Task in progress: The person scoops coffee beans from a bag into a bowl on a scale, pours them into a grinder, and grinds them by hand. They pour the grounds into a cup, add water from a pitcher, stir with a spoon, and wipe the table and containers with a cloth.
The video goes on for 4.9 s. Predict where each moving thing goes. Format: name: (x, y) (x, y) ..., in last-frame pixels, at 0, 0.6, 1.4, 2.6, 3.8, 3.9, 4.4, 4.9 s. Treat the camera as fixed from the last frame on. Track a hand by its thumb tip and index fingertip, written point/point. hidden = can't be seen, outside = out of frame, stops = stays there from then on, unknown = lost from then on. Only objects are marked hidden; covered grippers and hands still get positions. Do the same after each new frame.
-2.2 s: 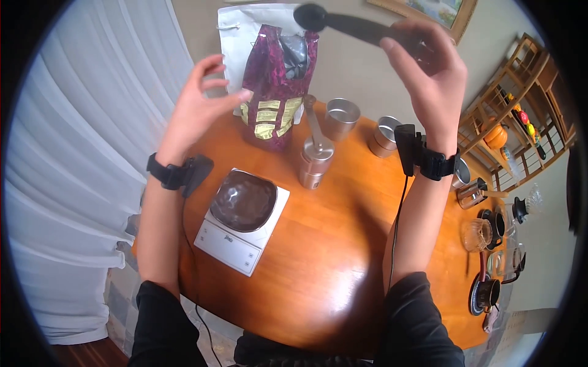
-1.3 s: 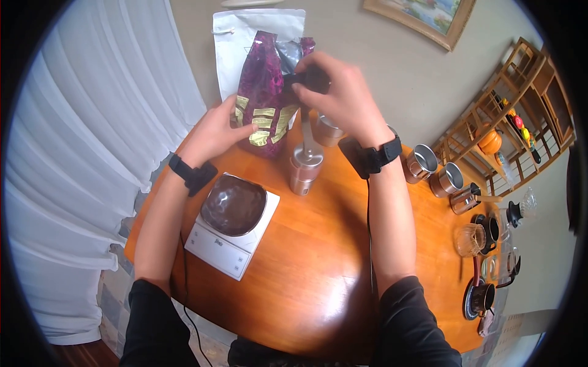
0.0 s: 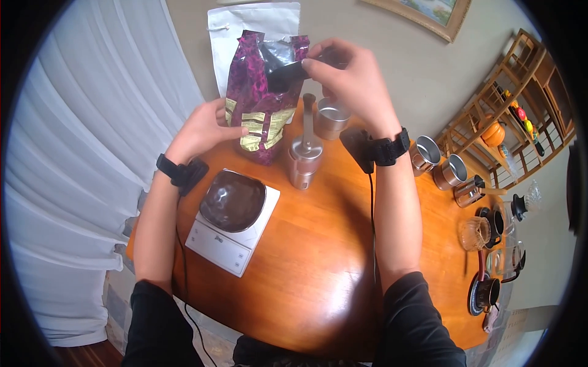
black coffee scoop: (292, 72) (302, 64) (322, 69) (229, 180) (219, 148) (236, 99) (261, 59) (198, 42)
purple coffee bean bag: (263, 96) (266, 96) (265, 96) (263, 85) (249, 102) (261, 102) (266, 103) (266, 103)
left hand: (245, 130)/(243, 110) (246, 129)/(247, 108) (245, 130)/(246, 109) (238, 130)/(242, 113) (241, 130)/(241, 118) (241, 130)/(243, 110) (227, 119)/(215, 84) (154, 155)/(224, 40)
right hand: (311, 66)/(312, 62) (319, 62)/(324, 50) (349, 60)/(347, 54) (242, 182)/(228, 165) (246, 139)/(236, 117) (266, 82)/(276, 47) (323, 46)/(323, 26) (321, 102)/(307, 86)

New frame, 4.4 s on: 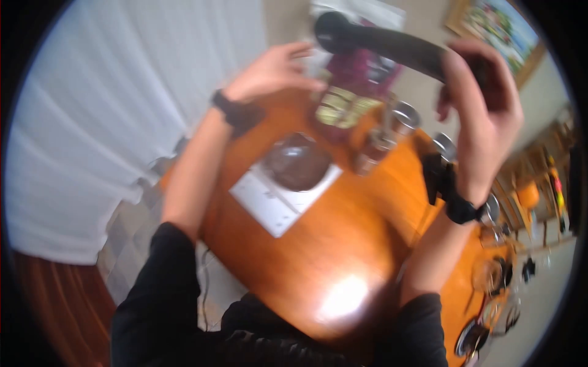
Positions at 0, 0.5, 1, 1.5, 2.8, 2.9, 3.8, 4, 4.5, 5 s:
black coffee scoop: (397, 46) (400, 13) (275, 59) (243, 107) (238, 111) stops
left hand: (320, 85)/(312, 52) (418, 60)/(432, 28) (283, 69)/(288, 62) (245, 113)/(249, 109) (224, 244)/(218, 242) (236, 260)/(232, 256) (266, 276)/(266, 272) stops
right hand: (449, 59)/(448, 44) (454, 95)/(440, 81) (482, 213)/(487, 175) (435, 304)/(443, 287) (428, 332)/(428, 323) (425, 333)/(424, 324) (416, 339)/(415, 336) stops

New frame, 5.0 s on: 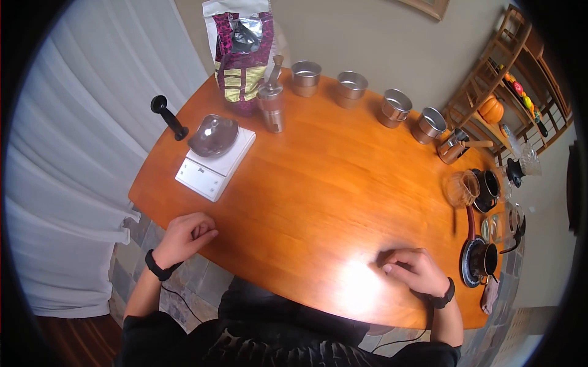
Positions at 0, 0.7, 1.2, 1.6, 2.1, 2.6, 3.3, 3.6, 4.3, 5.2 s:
left hand: (213, 233)/(209, 230) (192, 168)/(191, 153) (182, 164)/(179, 166) (185, 165)/(177, 167) (182, 164)/(178, 169) (182, 169)/(175, 171) stops
right hand: (386, 269)/(387, 267) (385, 271)/(386, 267) (351, 270)/(363, 271) (236, 194)/(265, 210) (207, 177)/(228, 202) (213, 178)/(231, 201) (212, 178)/(231, 202) (212, 178)/(231, 201) (213, 181)/(229, 202) (211, 186)/(230, 203)

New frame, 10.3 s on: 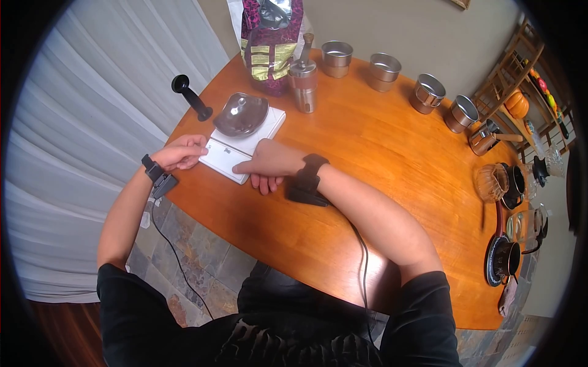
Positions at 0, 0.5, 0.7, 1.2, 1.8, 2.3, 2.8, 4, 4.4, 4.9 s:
steel hand grinder body: (303, 88) (303, 88) (303, 88) (303, 88) (330, 100) (325, 135) (324, 145) (338, 148) (337, 146) (333, 142)
grinder lid with crank handle: (303, 58) (303, 58) (303, 58) (303, 58) (339, 62) (338, 85) (327, 95) (375, 91) (399, 119) hidden
left hand: (206, 150)/(198, 152) (177, 122)/(182, 136) (208, 130)/(205, 111) (321, 77)/(287, 67) (346, 90)/(338, 81) (347, 130)/(347, 112) (344, 134)/(345, 126) (358, 162)/(354, 134) (357, 157)/(354, 131) (351, 150)/(349, 128)
right hand: (235, 170)/(259, 184) (263, 160)/(262, 172) (339, 94)/(305, 89) (478, 61)/(458, 56) (430, 49)/(420, 39) (316, 101)/(346, 93) (306, 106)/(341, 103) (350, 97)/(374, 96) (346, 125)/(368, 112) (344, 131)/(363, 114)

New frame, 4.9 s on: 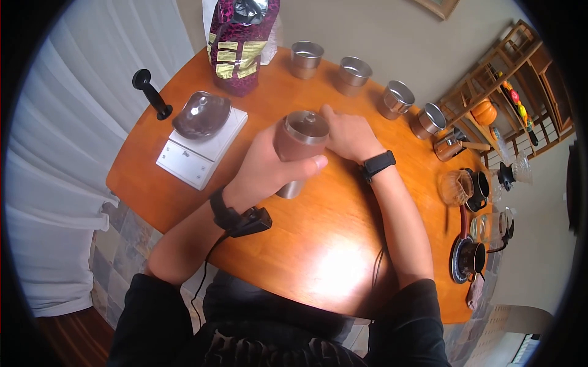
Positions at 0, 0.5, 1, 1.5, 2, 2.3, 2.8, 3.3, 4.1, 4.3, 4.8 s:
shallow metal bowl: (201, 116) (201, 116) (201, 116) (230, 105) (341, 63) (318, 85) (310, 95) (313, 106) (279, 99) (234, 119) (202, 115)
steel hand grinder body: (299, 150) (298, 150) (302, 160) (302, 160) (316, 176) (315, 177) (312, 176) (312, 177) (319, 236) (322, 238) (307, 196)
left hand: (319, 160)/(316, 136) (319, 161)/(317, 133) (318, 188)/(322, 154) (316, 189)/(325, 154) (324, 211)/(332, 175) (321, 211)/(333, 169) (316, 204)/(327, 172) (315, 207)/(327, 178) (300, 271)/(338, 242) (297, 278)/(337, 247) (297, 238)/(325, 206)
right hand: (308, 136)/(328, 118) (312, 139)/(327, 118) (244, 105)/(257, 99) (255, 94)/(249, 92) (383, 65)/(369, 52) (371, 80)/(355, 63) (382, 89)/(365, 50) (397, 103)/(370, 57) (313, 91)/(301, 88) (262, 108)/(255, 109) (226, 101)/(226, 101)

